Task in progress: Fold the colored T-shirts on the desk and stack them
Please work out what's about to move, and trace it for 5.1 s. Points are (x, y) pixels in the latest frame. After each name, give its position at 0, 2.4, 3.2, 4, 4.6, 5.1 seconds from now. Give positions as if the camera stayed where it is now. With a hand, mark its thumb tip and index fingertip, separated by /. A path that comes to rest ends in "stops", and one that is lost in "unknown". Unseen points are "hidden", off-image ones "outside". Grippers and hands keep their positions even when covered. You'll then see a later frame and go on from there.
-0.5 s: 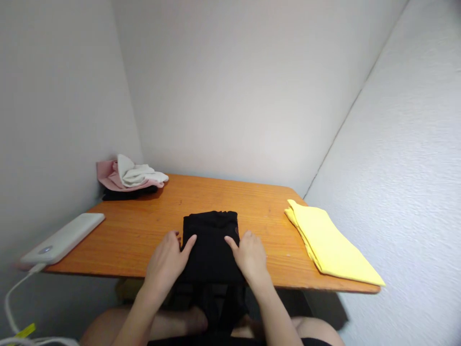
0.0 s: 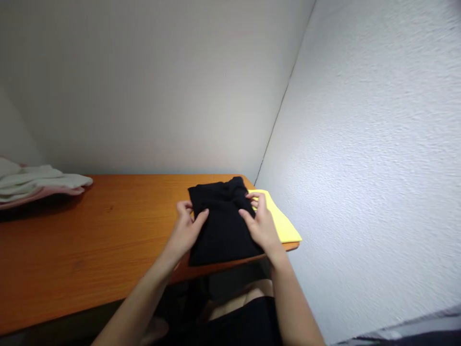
black T-shirt: (223, 221) hidden (273, 227) stops
white T-shirt: (36, 180) (36, 180) (162, 221) (151, 234) (211, 154) (188, 224)
left hand: (205, 209)/(194, 207) outside/(98, 277) unknown

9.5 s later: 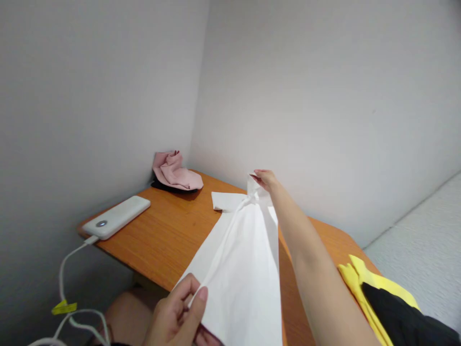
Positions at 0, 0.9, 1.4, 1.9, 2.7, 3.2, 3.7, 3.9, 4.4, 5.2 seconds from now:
white T-shirt: hidden (238, 266) (232, 259) (227, 254) (231, 255) (237, 251) (235, 257) (235, 263) (240, 279) (255, 265)

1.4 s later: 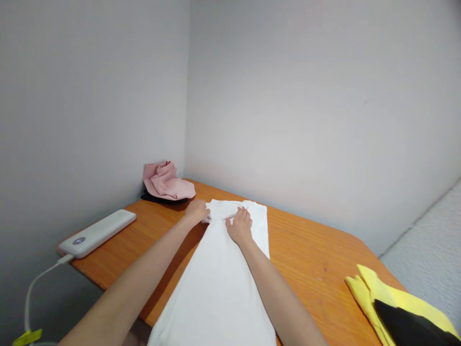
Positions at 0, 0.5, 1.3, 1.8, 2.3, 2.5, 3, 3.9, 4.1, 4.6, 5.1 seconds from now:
white T-shirt: (223, 274) (220, 268) (223, 270) (228, 265) (226, 273) (225, 279) (222, 301) (235, 284) (239, 280) (239, 264) outside
left hand: (210, 210)/(204, 212) (209, 204)/(203, 202) (215, 192)/(212, 190) (234, 225)/(235, 221) (210, 231)/(216, 225) (208, 232)/(216, 231) (150, 320)/(146, 334) unknown
right hand: (229, 220)/(240, 209) (222, 220)/(236, 212) (211, 226)/(226, 214) (201, 279)/(208, 269) (233, 227)/(233, 217) (232, 228)/(233, 217) outside/(267, 306) unknown

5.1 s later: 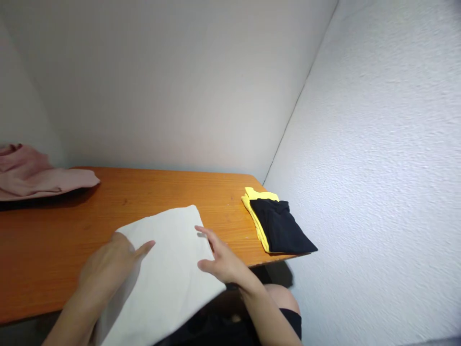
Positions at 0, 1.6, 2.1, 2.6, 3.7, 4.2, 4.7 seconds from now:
white T-shirt: (164, 269) hidden (250, 204) stops
pink T-shirt: (36, 176) (26, 176) (35, 161) (172, 228) (157, 268) (156, 271) (155, 274)

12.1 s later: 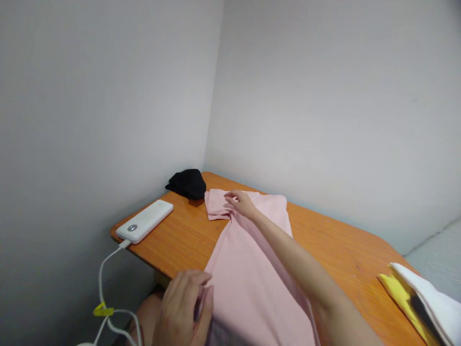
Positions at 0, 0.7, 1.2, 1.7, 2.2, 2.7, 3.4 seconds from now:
pink T-shirt: (252, 269) (247, 251) (245, 255) (246, 256) (254, 265) (254, 264) (265, 279)
right hand: (229, 198)/(228, 198) (254, 195)/(252, 194) (248, 192)/(249, 188) (231, 223)/(245, 203) (242, 245)/(252, 226) (274, 219)/(280, 212) (287, 215)/(294, 205)

